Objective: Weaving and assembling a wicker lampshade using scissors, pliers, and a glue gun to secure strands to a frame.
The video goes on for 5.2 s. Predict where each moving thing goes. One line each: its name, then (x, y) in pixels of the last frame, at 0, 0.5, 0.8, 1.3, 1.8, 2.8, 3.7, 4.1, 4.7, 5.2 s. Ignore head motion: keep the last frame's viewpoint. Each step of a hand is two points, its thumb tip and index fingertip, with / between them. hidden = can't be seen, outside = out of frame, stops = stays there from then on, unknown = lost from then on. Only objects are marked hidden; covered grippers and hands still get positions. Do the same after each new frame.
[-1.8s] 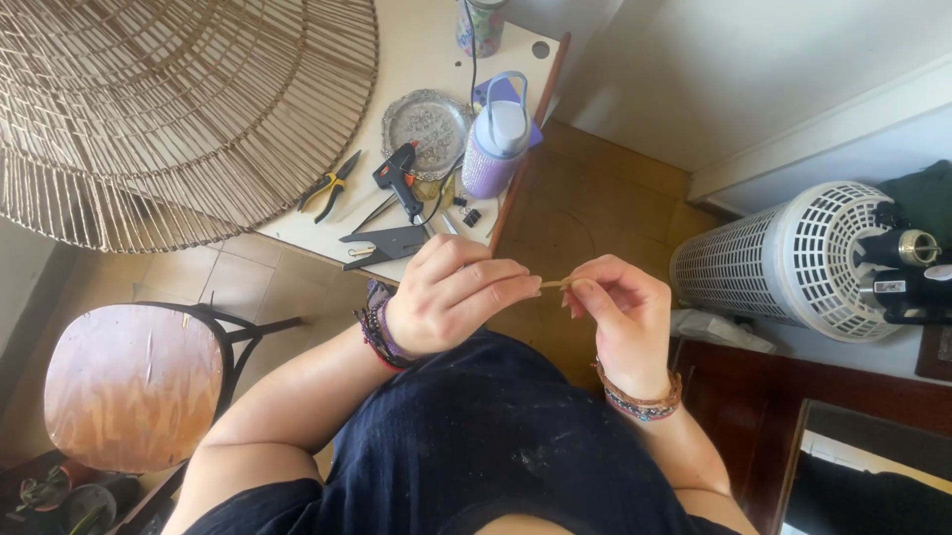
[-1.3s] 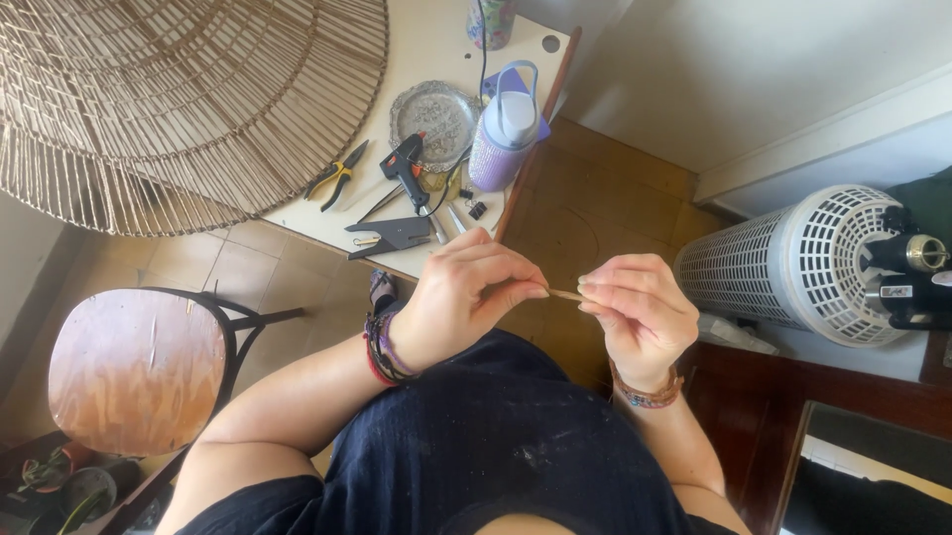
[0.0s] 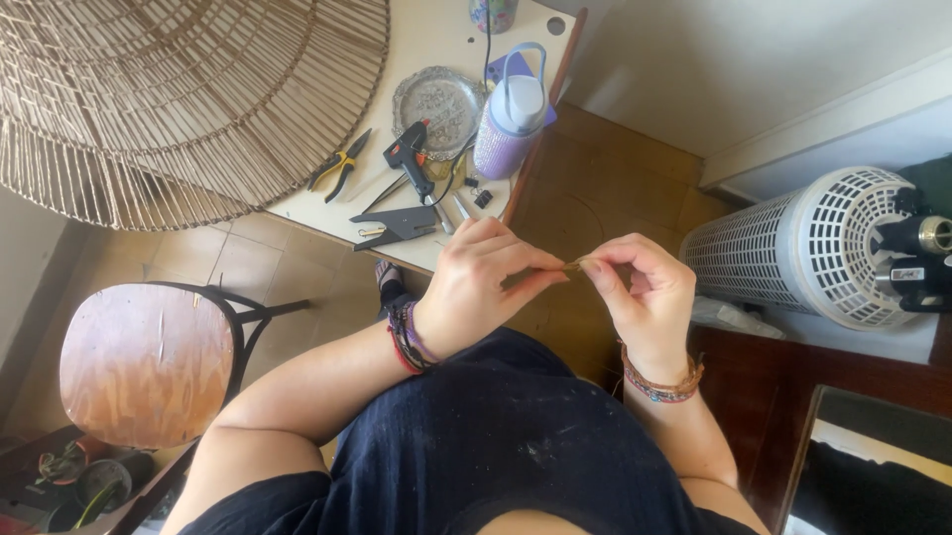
tan twisted paper strip: (574, 266) (573, 295) (574, 275) (566, 263) (565, 273) (566, 253) (568, 254) (564, 260) (559, 250) (565, 241)
left hand: (563, 271)/(555, 264) (565, 298)/(568, 316) (568, 285)/(572, 287) (555, 266)/(551, 263) (561, 270)/(561, 280) (546, 261)/(547, 258) (549, 257)/(551, 256) (540, 258)/(539, 260) (542, 251)/(544, 249) (547, 240)/(553, 231)
right hand: (585, 256)/(584, 263) (588, 278)/(576, 286) (590, 267)/(576, 271) (572, 257)/(569, 260) (576, 260)/(566, 265) (572, 258)/(566, 260) (571, 261)/(569, 274) (568, 267)/(569, 280) (546, 259)/(556, 259) (562, 249)/(566, 263)

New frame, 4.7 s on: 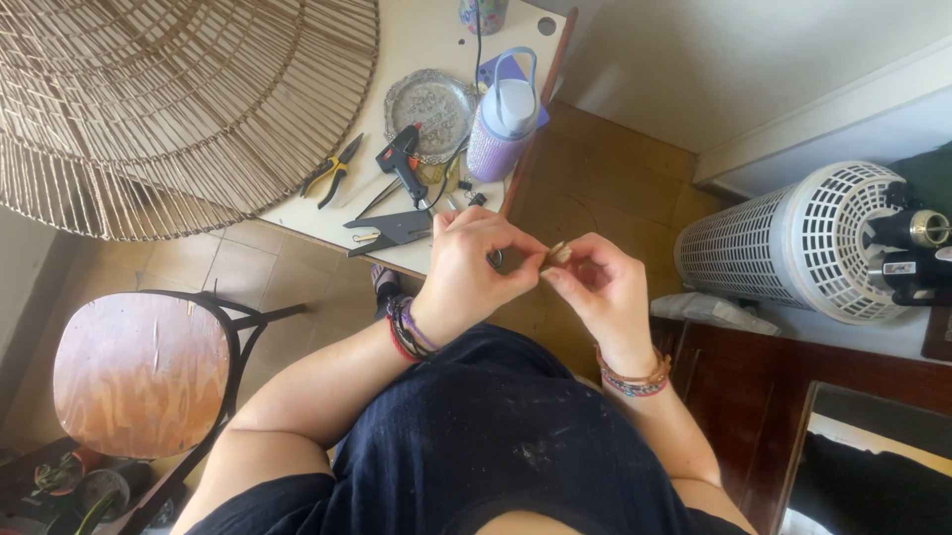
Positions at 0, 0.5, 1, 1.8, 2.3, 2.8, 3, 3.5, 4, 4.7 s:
tan twisted paper strip: (555, 256) (561, 247) (567, 246) (557, 248) (556, 226) (562, 234) (560, 234) (550, 244) (550, 245) (554, 255)
left hand: (537, 257)/(540, 255) (543, 246)/(548, 237) (548, 246)/(547, 246) (547, 260)/(543, 261) (539, 244)/(538, 246) (540, 245)/(541, 247) (540, 244)/(544, 244) (534, 258)/(532, 260) (528, 250)/(541, 250) (553, 256)/(547, 258)
right hand: (542, 265)/(551, 264) (557, 255)/(562, 268) (567, 256)/(568, 262) (561, 254)/(564, 269) (571, 243)/(583, 230) (587, 250)/(584, 249) (584, 250)/(577, 252) (569, 261)/(569, 263) (568, 261)/(567, 263) (579, 241)/(573, 247)

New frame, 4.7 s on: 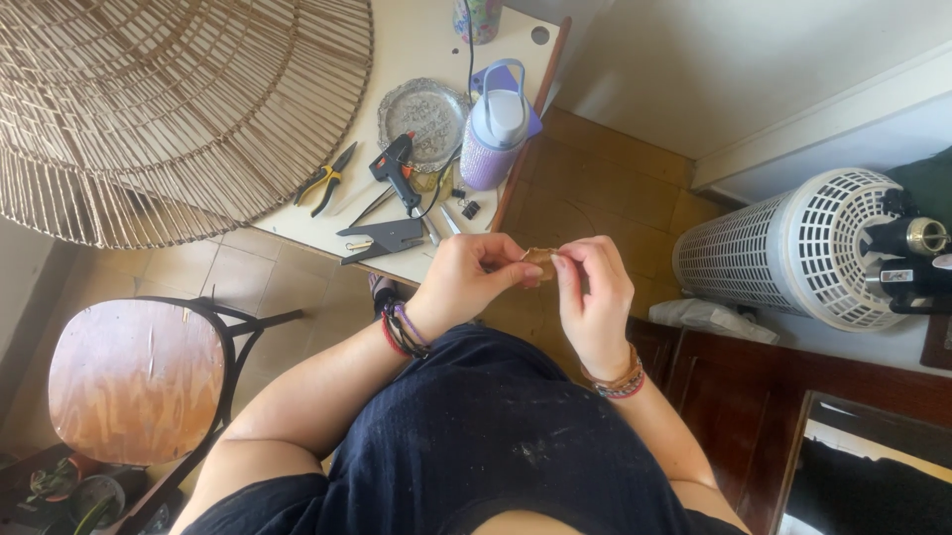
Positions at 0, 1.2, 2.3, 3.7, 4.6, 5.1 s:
tan twisted paper strip: (540, 265) (525, 272) (533, 283) (327, 312) (204, 344) (262, 318)
left hand: (539, 266)/(533, 267) (516, 264)/(517, 263) (525, 276)/(516, 290) (314, 309)/(297, 351) (195, 376)/(213, 367) (207, 385)/(220, 360)
right hand: (564, 251)/(558, 256) (539, 264)/(536, 268) (539, 246)/(556, 273) (319, 271)/(346, 287) (195, 311)/(232, 317) (245, 275)/(278, 284)

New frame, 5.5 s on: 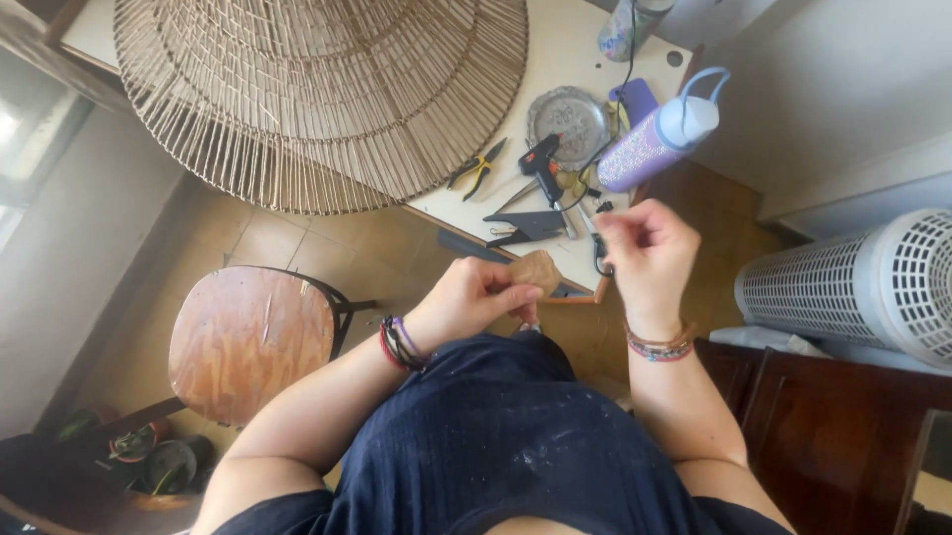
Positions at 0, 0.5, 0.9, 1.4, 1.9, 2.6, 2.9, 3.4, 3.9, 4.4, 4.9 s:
tan twisted paper strip: (535, 273) (563, 284) (599, 270) (639, 218) (663, 202) (620, 199) (604, 198) (590, 211) (614, 239) (717, 277) (859, 308)
black-handled scissors: (595, 238) (595, 238) (595, 238) (595, 238) (595, 238) (597, 230) (590, 240) (616, 252) (608, 287) (679, 324) (801, 339)
left hand: (547, 294)/(530, 309) (572, 299)/(555, 324) (594, 256)/(579, 279) (638, 203)/(628, 224) (691, 216)/(675, 240) (610, 194)/(595, 198) (585, 196)/(594, 202) (579, 218)/(586, 194) (614, 251)/(616, 220) (710, 289)/(720, 260) (853, 322)/(862, 294)
right hand: (591, 209)/(604, 227) (563, 254)/(571, 274) (618, 232)/(617, 244) (645, 195)/(650, 219) (664, 180)/(672, 199) (606, 242)/(614, 232) (598, 262)/(610, 247) (598, 276)/(608, 260) (581, 314)/(584, 290) (651, 340)/(657, 331) (780, 350)/(779, 347)

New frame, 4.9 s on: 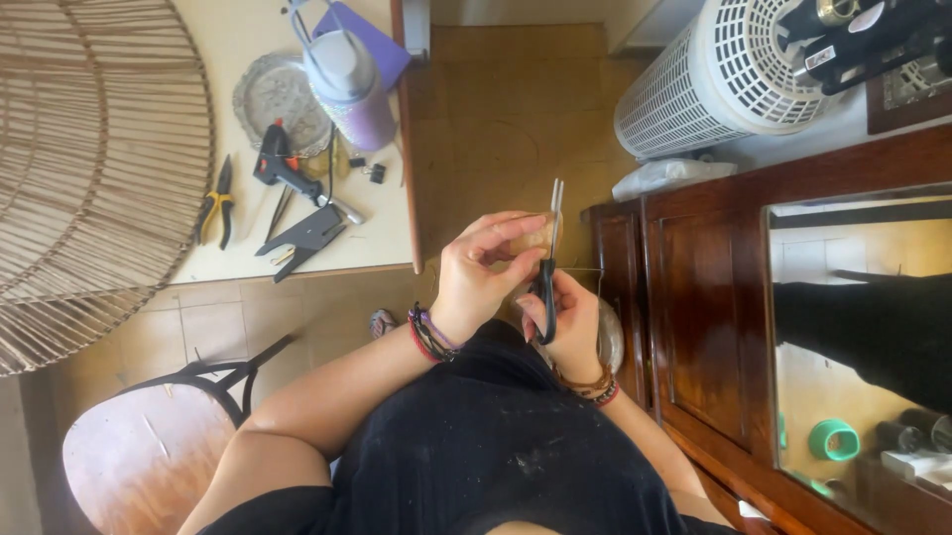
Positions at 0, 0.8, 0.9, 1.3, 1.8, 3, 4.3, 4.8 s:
tan twisted paper strip: (541, 235) (576, 235) (574, 222) (581, 202) (574, 187) (566, 185) (584, 228) (584, 221)
black-handled scissors: (549, 260) (626, 178) (636, 172) (648, 175) (584, 223) (575, 222) (610, 249) (609, 244)
left hand: (542, 252)/(537, 219) (561, 232)/(556, 171) (555, 204)/(546, 167) (572, 213)/(573, 190) (562, 202)/(562, 171) (561, 201)/(561, 167) (564, 250)/(592, 206) (564, 247)/(593, 201)
right hand: (517, 295)/(523, 286) (583, 222)/(599, 193) (588, 214)/(605, 188) (590, 201)/(613, 178) (565, 260)/(558, 237) (554, 260)/(557, 250) (634, 294)/(614, 264) (632, 284)/(618, 256)

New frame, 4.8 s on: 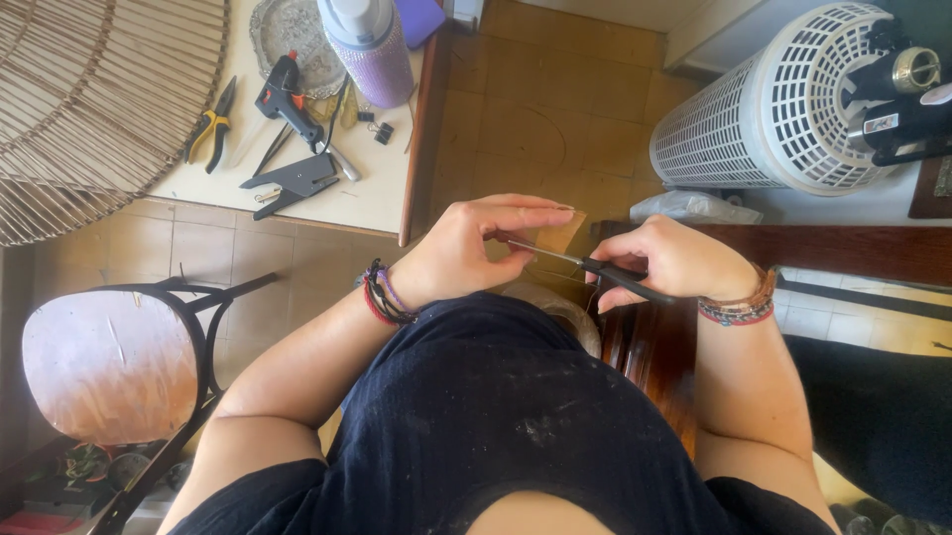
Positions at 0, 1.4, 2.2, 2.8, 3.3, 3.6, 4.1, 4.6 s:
tan twisted paper strip: (558, 235) (547, 236) (546, 240) (510, 203) (390, 189) (418, 179) (499, 218) (521, 229)
black-handled scissors: (588, 265) (595, 247) (590, 250) (581, 242) (546, 249) (541, 227) (547, 230) (560, 235)
small tan paper piece: hidden hidden hidden (507, 232) (452, 207) (423, 193) (379, 173) (379, 173)
left hand: (530, 257)/(571, 215) (532, 249)/(553, 218) (533, 253)/(555, 224) (491, 232)/(512, 193) (393, 190)/(394, 168) (416, 178)/(410, 161) (487, 214)/(471, 164) (507, 223)/(495, 173)
right hand: (599, 312)/(594, 279) (612, 298)/(596, 259) (606, 299)/(596, 264) (592, 282)/(588, 254) (547, 290)/(547, 276) (538, 277)/(540, 252) (552, 286)/(558, 246) (560, 287)/(569, 253)

